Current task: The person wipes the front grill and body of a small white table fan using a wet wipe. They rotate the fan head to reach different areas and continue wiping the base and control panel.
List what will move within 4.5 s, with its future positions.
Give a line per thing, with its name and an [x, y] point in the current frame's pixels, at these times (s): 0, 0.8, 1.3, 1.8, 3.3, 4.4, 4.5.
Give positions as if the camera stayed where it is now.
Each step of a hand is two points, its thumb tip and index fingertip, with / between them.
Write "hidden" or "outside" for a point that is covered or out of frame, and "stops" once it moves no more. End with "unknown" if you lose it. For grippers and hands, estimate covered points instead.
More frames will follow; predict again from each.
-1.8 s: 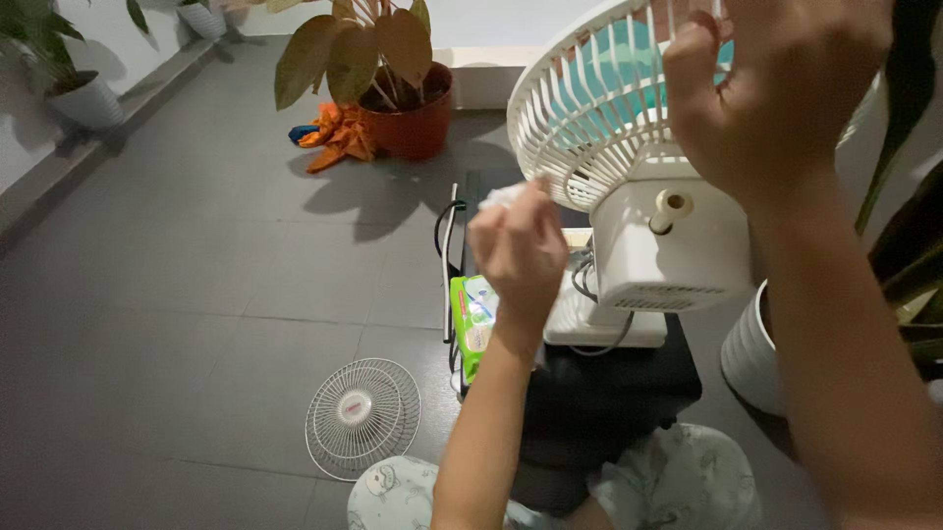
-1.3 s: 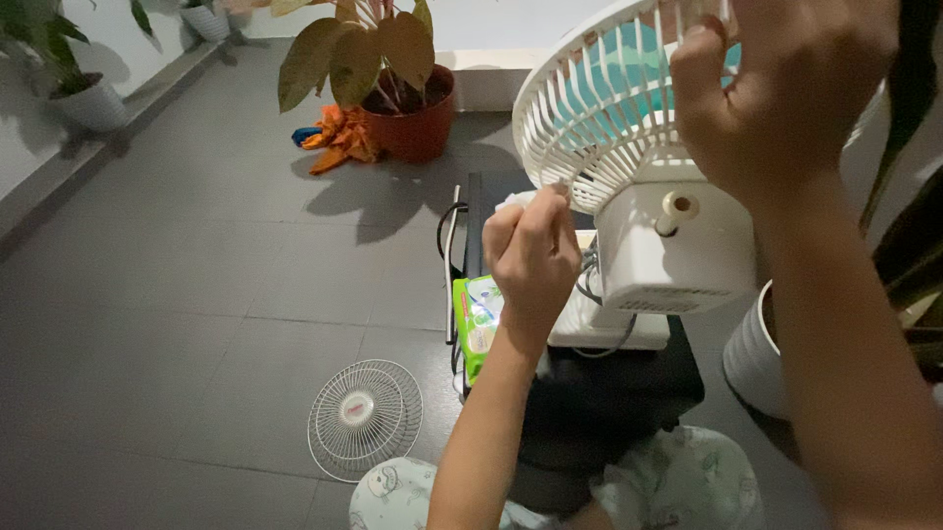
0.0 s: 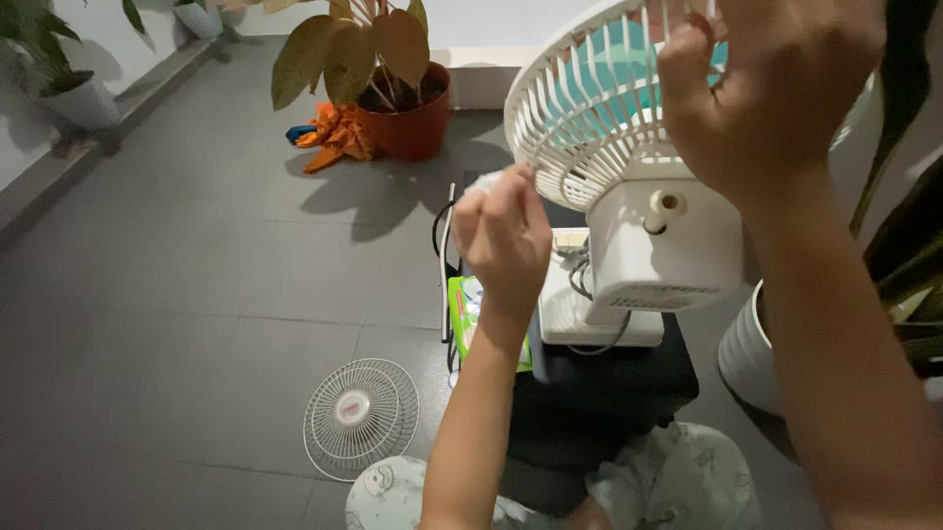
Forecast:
white wet wipe: [488, 183] [497, 185] [480, 171] [498, 186] [482, 161] [515, 160] [495, 150]
left hand: [536, 181]/[527, 185] [543, 188]/[538, 184] [539, 174]/[536, 168] [547, 191]/[539, 189] [530, 175]/[535, 168] [582, 187]/[580, 175] [566, 168]/[567, 156]
right hand: [728, 57]/[722, 61] [716, 58]/[716, 59] [729, 62]/[721, 61] [724, 58]/[712, 46] [721, 52]/[714, 34] [726, 57]/[714, 12] [727, 65]/[711, 19]

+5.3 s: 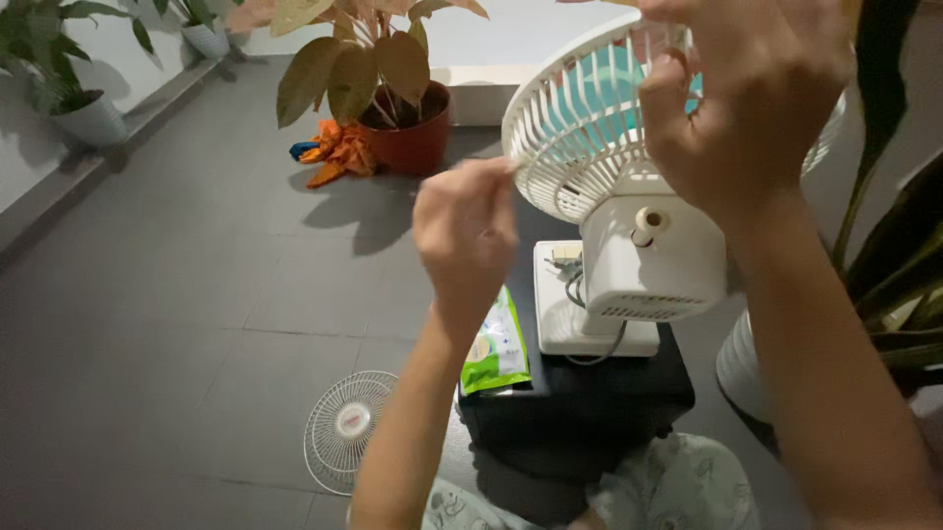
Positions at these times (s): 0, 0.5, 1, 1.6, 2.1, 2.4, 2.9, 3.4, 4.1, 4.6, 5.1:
white wet wipe: [498, 233] [504, 284] [469, 343] [490, 326] [531, 221] [546, 184] [526, 151] [528, 143] [516, 145] [518, 140] [526, 148]
left hand: [507, 171]/[496, 166] [458, 271]/[403, 241] [439, 329]/[383, 283] [510, 328]/[499, 271] [534, 192]/[531, 156] [545, 185]/[542, 168] [540, 184]/[547, 148] [545, 171]/[549, 150] [545, 169]/[552, 151] [544, 167]/[548, 140] [552, 177]/[555, 151]
right hand: [713, 85]/[677, 44] [537, 311]/[543, 256] [510, 339]/[511, 325] [503, 325]/[502, 302] [794, 87]/[774, 60] [698, 0]/[692, 24] [701, 34]/[691, 37] [701, 47]/[682, 35] [699, 52]/[675, 28] stops

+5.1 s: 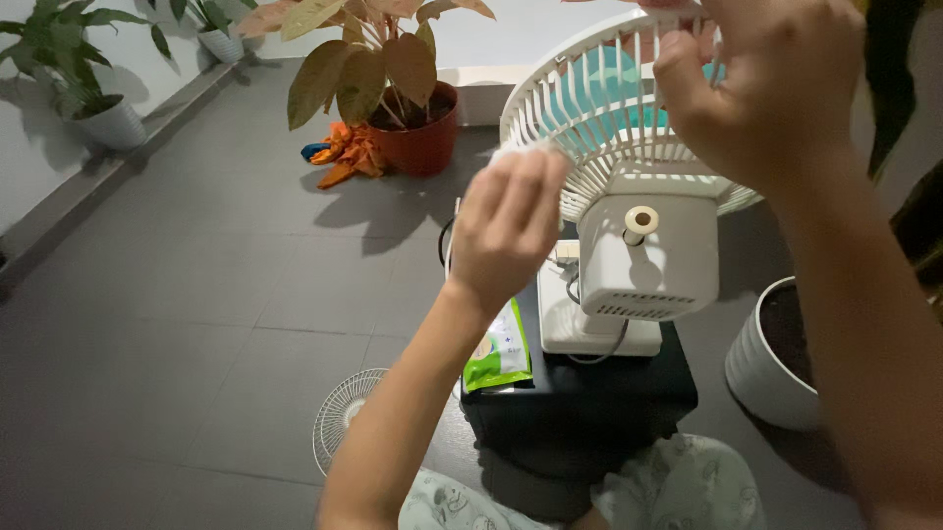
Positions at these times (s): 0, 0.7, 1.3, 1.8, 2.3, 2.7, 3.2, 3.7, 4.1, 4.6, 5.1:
white wet wipe: [523, 149] [528, 148] [533, 137] [529, 149] [549, 141] [556, 139] [524, 134] [538, 139] [536, 125] stops
left hand: [550, 178]/[553, 152] [548, 160]/[539, 138] [549, 168]/[551, 139] [559, 184]/[565, 153] [554, 178]/[564, 150] [560, 174]/[570, 158] [521, 133]/[503, 125] [556, 178]/[577, 146] [566, 160]/[575, 138] [542, 164]/[565, 131] [543, 172]/[579, 146]
right hand: [702, 52]/[674, 23] [717, 54]/[680, 28] [714, 62]/[682, 28] [714, 62]/[678, 28] [718, 63]/[682, 28] [710, 59]/[680, 22] [708, 49]/[675, 19] [710, 48]/[677, 13] [716, 54]/[683, 18] [712, 53]/[678, 16] [705, 55]/[678, 17]

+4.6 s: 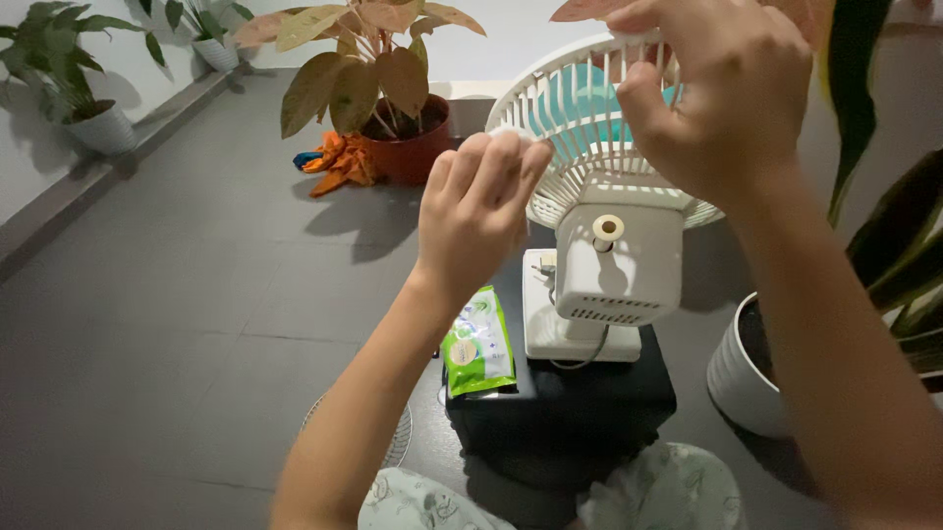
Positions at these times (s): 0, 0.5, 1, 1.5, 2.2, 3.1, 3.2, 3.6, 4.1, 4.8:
white wet wipe: [513, 137] [515, 143] [504, 145] [525, 135] [521, 147] [531, 137] [528, 140] [532, 139] [538, 138] [526, 133]
left hand: [518, 175]/[538, 144] [519, 182]/[552, 158] [510, 176]/[525, 146] [543, 174]/[557, 149] [540, 178]/[559, 148] [554, 174]/[570, 147] [554, 173]/[564, 144] [556, 176]/[565, 149] [544, 172]/[572, 150] [553, 169]/[564, 140]

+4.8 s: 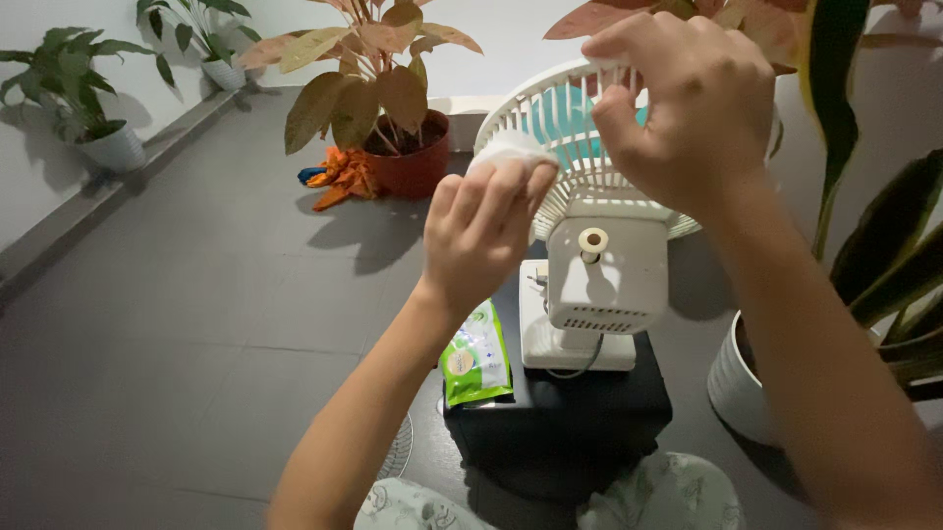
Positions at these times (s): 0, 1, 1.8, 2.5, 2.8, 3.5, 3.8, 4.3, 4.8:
white wet wipe: [513, 152] [534, 157] [507, 220] [516, 235] [534, 253] [520, 218] [542, 178] [552, 168] [554, 170]
left hand: [540, 185]/[548, 158] [536, 195]/[562, 169] [491, 184]/[485, 161] [475, 218]/[494, 190] [492, 264]/[489, 207] [509, 216]/[526, 165] [549, 176]/[545, 145] [552, 183]/[569, 163] [547, 184]/[564, 166]
right hand: [632, 92]/[604, 61] [633, 96]/[609, 65] [625, 97]/[604, 67] [563, 227]/[566, 216] [600, 222]/[591, 213] [648, 199]/[642, 188] [742, 85]/[721, 73] [683, 87]/[673, 56] [661, 88]/[665, 62]

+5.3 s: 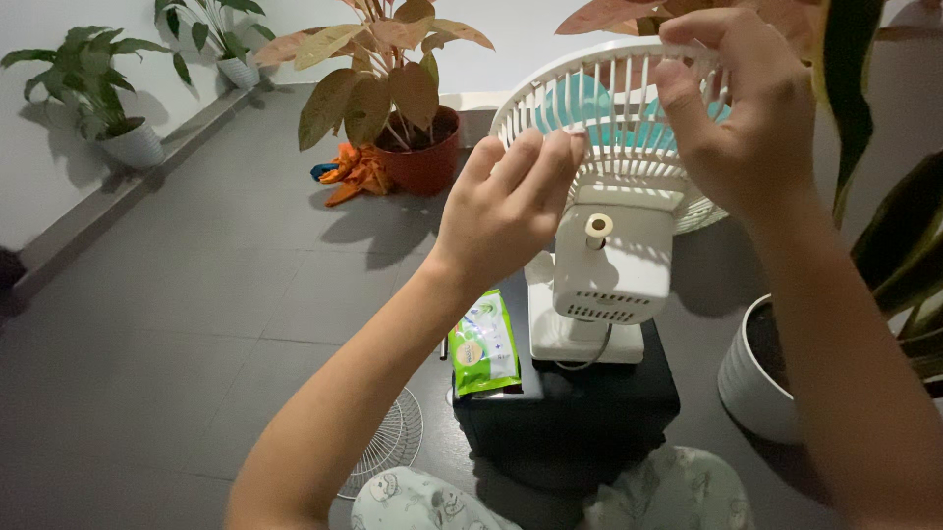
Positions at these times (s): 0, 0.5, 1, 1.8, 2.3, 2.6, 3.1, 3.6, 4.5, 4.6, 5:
white wet wipe: [569, 138] [521, 273] [517, 259] [533, 262] [541, 268] [497, 154] [500, 133] [503, 142] [552, 135] [553, 132] [541, 269]
left hand: [560, 168]/[570, 133] [569, 176]/[576, 157] [558, 163]/[566, 143] [567, 165]/[585, 132] [567, 162]/[580, 134] [569, 162]/[582, 141] [555, 152]/[561, 142] [578, 184]/[584, 158] [573, 171]/[595, 133] [576, 170]/[596, 135] [579, 163]/[594, 144]

